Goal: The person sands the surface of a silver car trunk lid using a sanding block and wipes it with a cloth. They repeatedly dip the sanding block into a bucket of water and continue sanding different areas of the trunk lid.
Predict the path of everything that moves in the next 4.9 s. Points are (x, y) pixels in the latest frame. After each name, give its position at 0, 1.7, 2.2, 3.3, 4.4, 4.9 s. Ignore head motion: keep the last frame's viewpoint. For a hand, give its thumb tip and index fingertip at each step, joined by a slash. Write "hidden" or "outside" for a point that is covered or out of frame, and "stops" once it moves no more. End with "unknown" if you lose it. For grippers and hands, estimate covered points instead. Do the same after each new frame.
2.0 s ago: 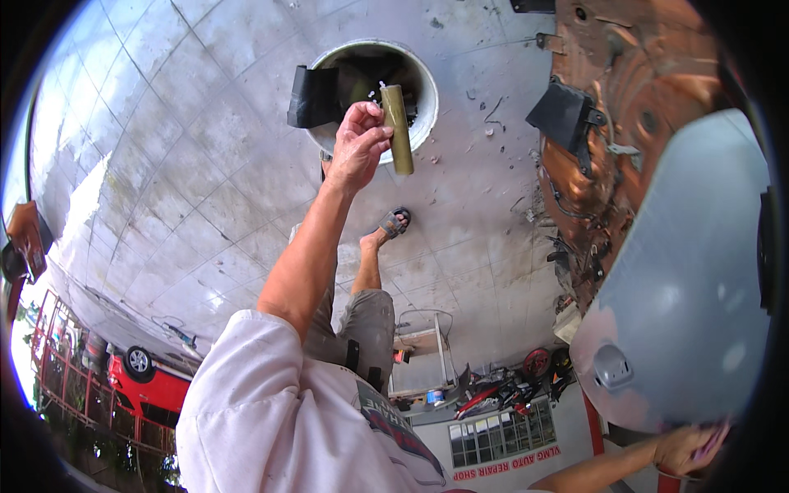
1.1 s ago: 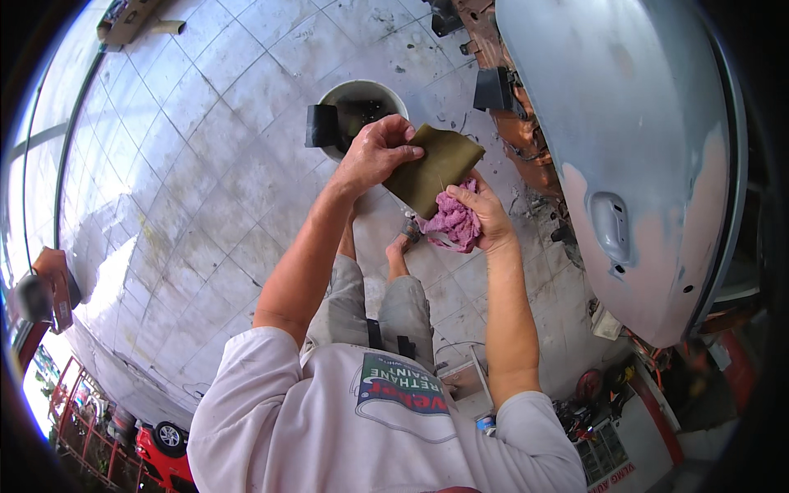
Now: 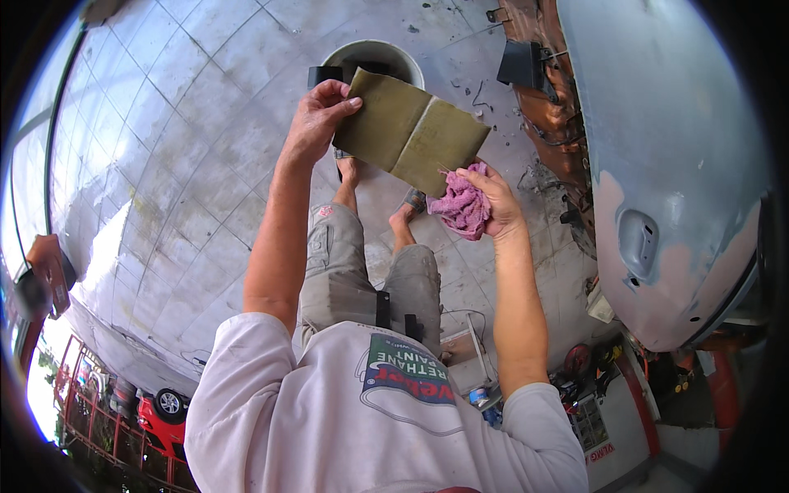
olive-green sandpaper sheet: (411, 132) (338, 69) stops
pink cloth: (462, 203) (436, 92) (434, 91) hidden (440, 225) (436, 226)
black sandpaper sheet: hidden hidden hidden (374, 145) (435, 201) (429, 204)
left hand: (359, 101)/(350, 93) (348, 95)/(342, 93) (365, 102)/(353, 94) (369, 138)/(359, 130) (365, 91)/(352, 80) (375, 100)/(359, 83)
right hand: (464, 169)/(457, 155) (420, 89)/(430, 87) (420, 90)/(429, 88) (419, 84)/(435, 85) (442, 203)/(440, 206) (434, 206)/(432, 203)

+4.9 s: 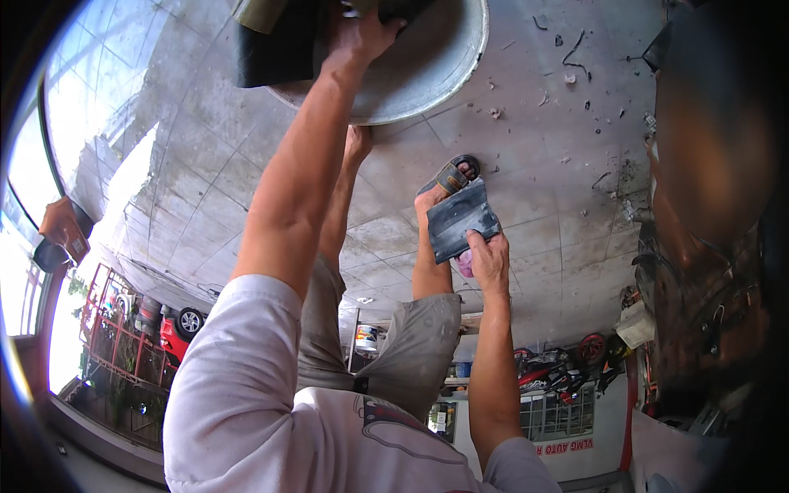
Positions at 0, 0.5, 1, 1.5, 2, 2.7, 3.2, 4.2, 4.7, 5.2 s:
pink cloth: (465, 263) (460, 259) (477, 289) (461, 213) (457, 160) (480, 282) (482, 295) (317, 369) (281, 380) hidden
black sandpaper sheet: (462, 222) (454, 214) (455, 247) (444, 182) (452, 198) (467, 256) (471, 267) (376, 361) (293, 370) (243, 335)
hand sander with cream handle and metal clamps: hidden (385, 45) (361, 92) (461, 109) (462, 123) (480, 191) (484, 206) (424, 348) (318, 372) (256, 338)
hand sander with tan sandpaper face: hidden hidden hidden hidden hidden (398, 17) (450, 60) (362, 103) (397, 337) (456, 377)
left hand: (392, 32)/(365, 3) (371, 21)/(373, 14) (323, 73)/(360, 76) (420, 31)/(385, 2) (402, 36)/(394, 14) (399, 26)/(393, 13) (424, 85)/(420, 49) (309, 50)/(309, 10) (409, 176)/(415, 87) (482, 346)/(490, 333)
right hand: (470, 230)/(469, 219) (464, 221)/(459, 217) (484, 249)/(475, 226) (463, 175)/(456, 162) (468, 160)/(452, 155) (486, 244)/(478, 237) (488, 262)/(481, 253) (389, 368)/(387, 362) (298, 377)/(292, 373) (238, 341)/(234, 336)

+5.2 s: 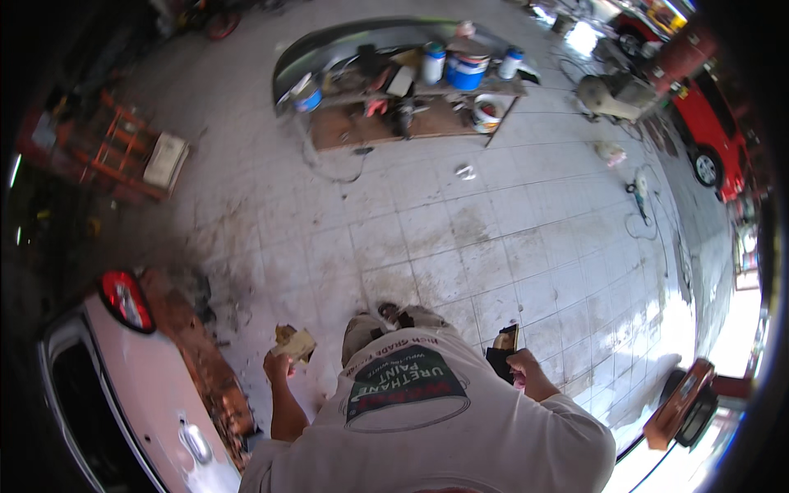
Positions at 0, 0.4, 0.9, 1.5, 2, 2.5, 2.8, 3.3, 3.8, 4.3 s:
pink cloth: hidden hidden hidden hidden hidden (435, 201) (465, 222) (490, 246) (448, 258) (442, 273)
black sandpaper sheet: (499, 362) (489, 365) (476, 293) (470, 295) (457, 261) (407, 182) (443, 196) (471, 222) (420, 244) (417, 254)
hand sander with cream handle and metal clamps: (507, 339) (501, 343) (490, 259) (483, 262) (470, 228) (405, 149) (360, 185) (323, 319) (392, 420) (335, 453)
hand sander with tan sandpaper face: (295, 344) (307, 261) (325, 127) (340, 102) (336, 91) stops
left hand: (285, 357)/(284, 353) (299, 281)/(295, 276) (323, 149)/(321, 149) (342, 117)/(342, 119) (342, 116)/(348, 125) (401, 153)/(412, 161) (359, 180)/(359, 176) (325, 321)/(315, 323) (386, 424)/(387, 428) (333, 471)/(340, 463)
right hand: (511, 361)/(510, 365) (498, 368)/(497, 371) (492, 287)/(493, 295) (483, 287)/(486, 296) (473, 252)/(476, 257) (426, 179)/(420, 178) (457, 196)/(452, 195) (479, 216)/(473, 216) (431, 236)/(429, 239) (424, 251)/(424, 245)

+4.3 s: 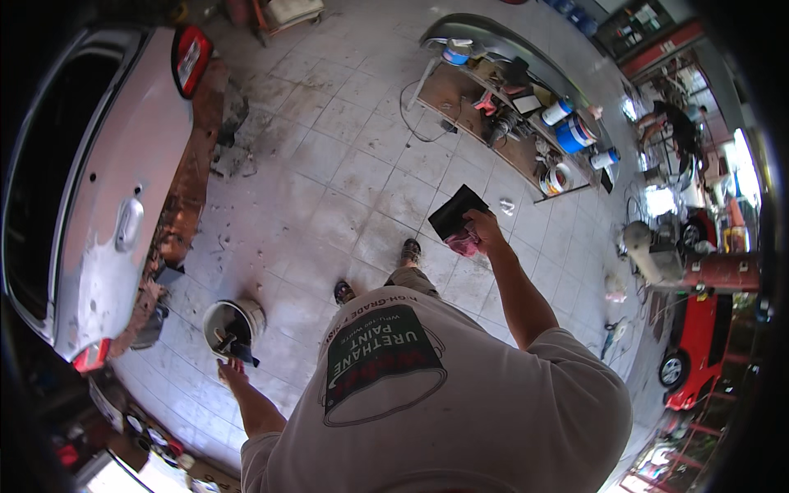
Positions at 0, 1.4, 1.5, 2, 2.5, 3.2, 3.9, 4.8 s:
pink cloth: (464, 243) (458, 320) (439, 317) (406, 223) (401, 204) (280, 218) (215, 255) (200, 313)
black sandpaper sheet: (457, 213) (474, 308) (459, 308) (428, 236) (427, 228) (271, 250) (221, 286) (204, 337)
white rectangular sanding block: (526, 104) (526, 104) (526, 104) (512, 104) (515, 161) (279, 262) (225, 275) (192, 316)
left hand: (213, 358)/(223, 356) (493, 120)/(489, 116) (506, 118)/(502, 113) (508, 114)/(507, 99) (498, 149)/(498, 177) (294, 244)/(284, 278) (235, 305)/(219, 286) (200, 323)/(204, 316)
right hand: (464, 215)/(467, 212) (479, 314)/(476, 317) (465, 315)/(462, 323) (431, 239)/(427, 250) (420, 234)/(420, 236) (270, 253)/(274, 265) (205, 289)/(201, 288) (98, 302)/(81, 311)

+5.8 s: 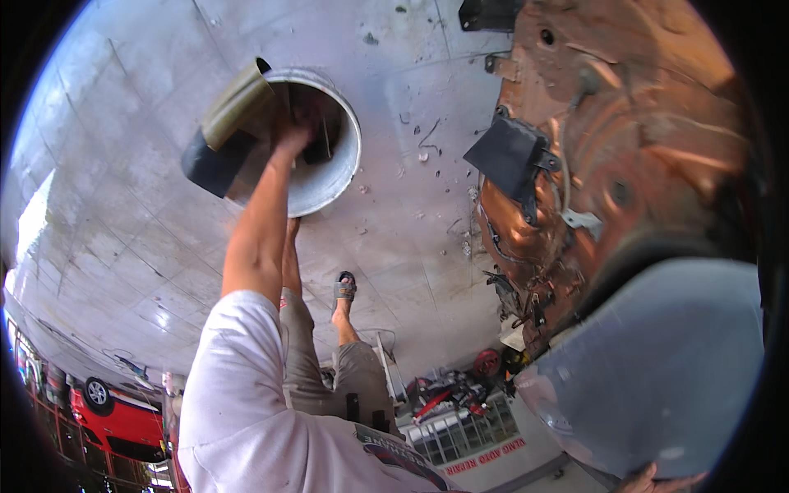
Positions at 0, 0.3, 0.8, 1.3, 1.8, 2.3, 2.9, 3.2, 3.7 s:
pink cloth: (318, 164) (310, 199) outside (679, 457) hidden hidden hidden hidden hidden
black sandpaper sheet: (291, 147) (272, 180) outside hidden (708, 416) (701, 418) hidden hidden hidden
white rectangular sanding block: (305, 269) (296, 241) outside hidden (706, 421) (704, 421) hidden hidden hidden
left hand: (311, 128)/(303, 122) (300, 209)/(295, 188) outside unknown

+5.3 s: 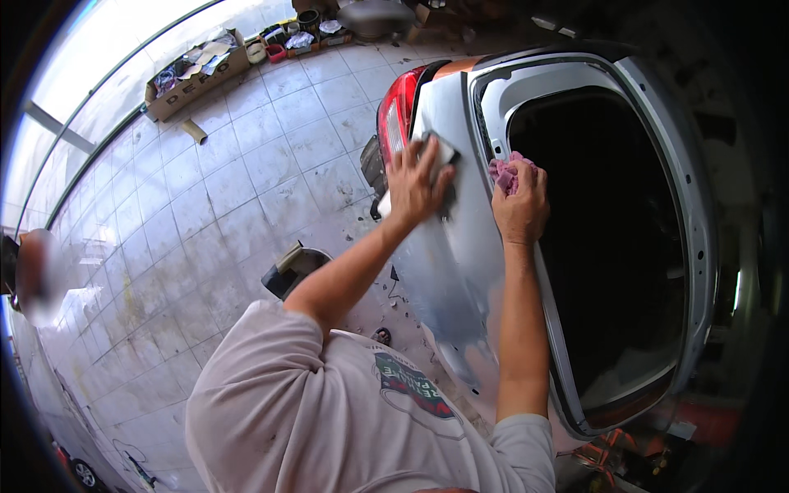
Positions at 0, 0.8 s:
black sandpaper sheet: (450, 161) (424, 92)
white rectangular sanding block: (417, 176) (399, 106)
left hand: (448, 165)/(429, 133) (432, 112)/(411, 90)

